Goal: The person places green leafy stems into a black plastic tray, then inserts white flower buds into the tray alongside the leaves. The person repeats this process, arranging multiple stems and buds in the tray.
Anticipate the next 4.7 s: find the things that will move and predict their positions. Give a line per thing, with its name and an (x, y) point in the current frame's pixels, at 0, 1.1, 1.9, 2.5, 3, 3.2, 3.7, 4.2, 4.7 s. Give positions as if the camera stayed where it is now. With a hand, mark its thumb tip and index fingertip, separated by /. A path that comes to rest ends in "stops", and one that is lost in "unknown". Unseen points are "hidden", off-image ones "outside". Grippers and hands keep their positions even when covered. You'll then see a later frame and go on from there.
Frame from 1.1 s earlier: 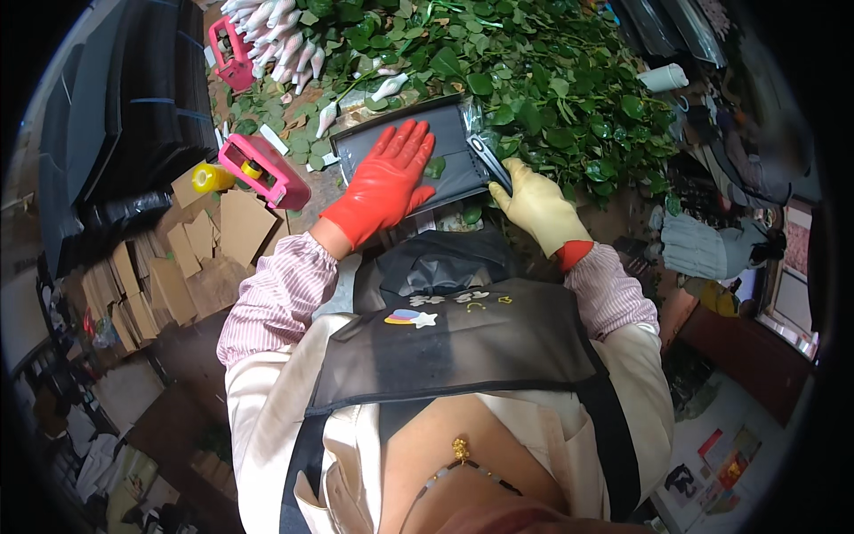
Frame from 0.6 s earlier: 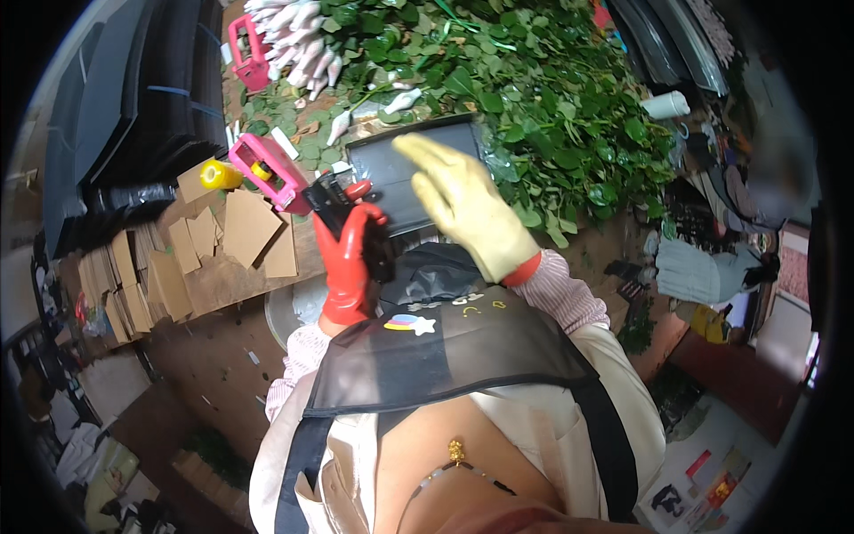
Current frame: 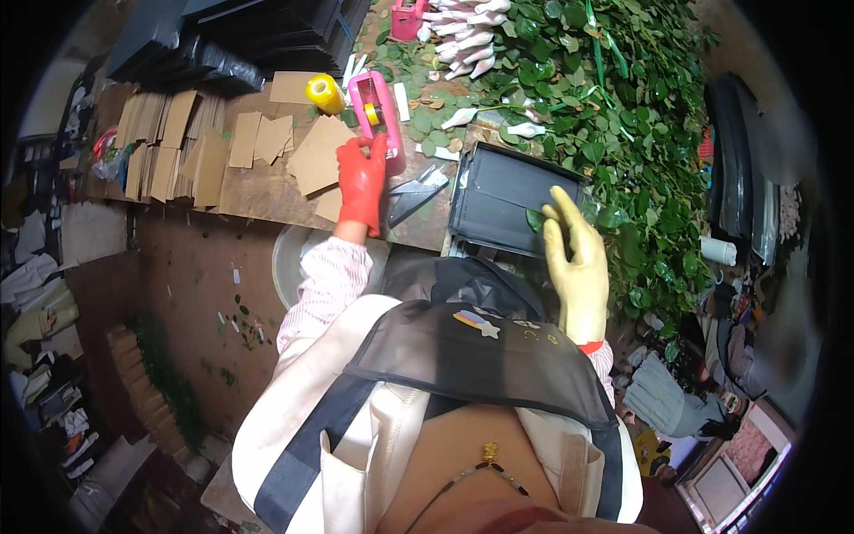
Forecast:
left hand: (382, 139)/(371, 144) (484, 205)/(450, 213) (485, 197)/(446, 204) (376, 142)/(373, 150) (388, 211)/(394, 210) (379, 170)/(391, 181) (500, 167)/(510, 158) (567, 174)/(580, 152) (466, 159)/(464, 135)
right hand: (552, 225)/(561, 194) (542, 233)/(543, 209) (508, 205)/(503, 179) (451, 256)/(443, 244) (399, 213)/(395, 215) (416, 257)/(422, 253) (535, 272)/(506, 271) (539, 263)/(524, 266) (520, 281)/(517, 274)

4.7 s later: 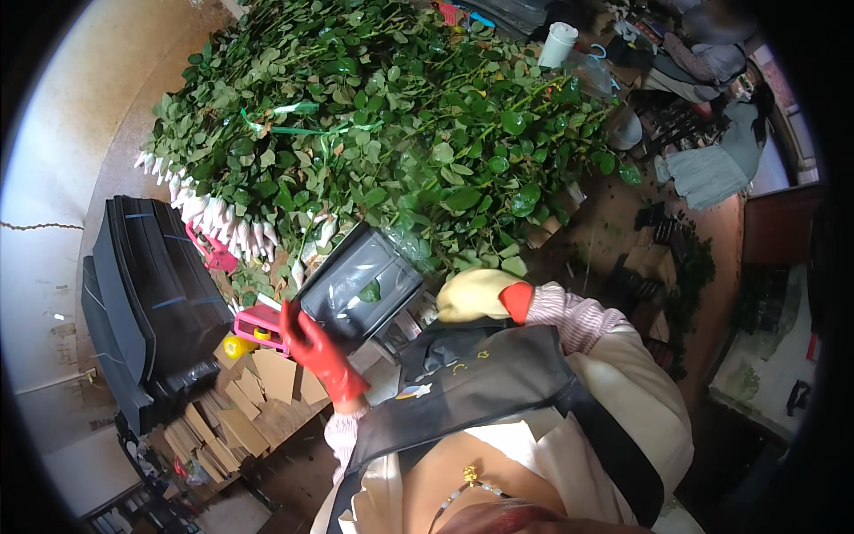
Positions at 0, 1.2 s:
bouquet in black tray-like wrapper: (360, 286) (363, 312)
left hand: (305, 312)/(290, 301) (287, 331)/(324, 272)
right hand: (437, 317)/(439, 309) (442, 322)/(467, 282)

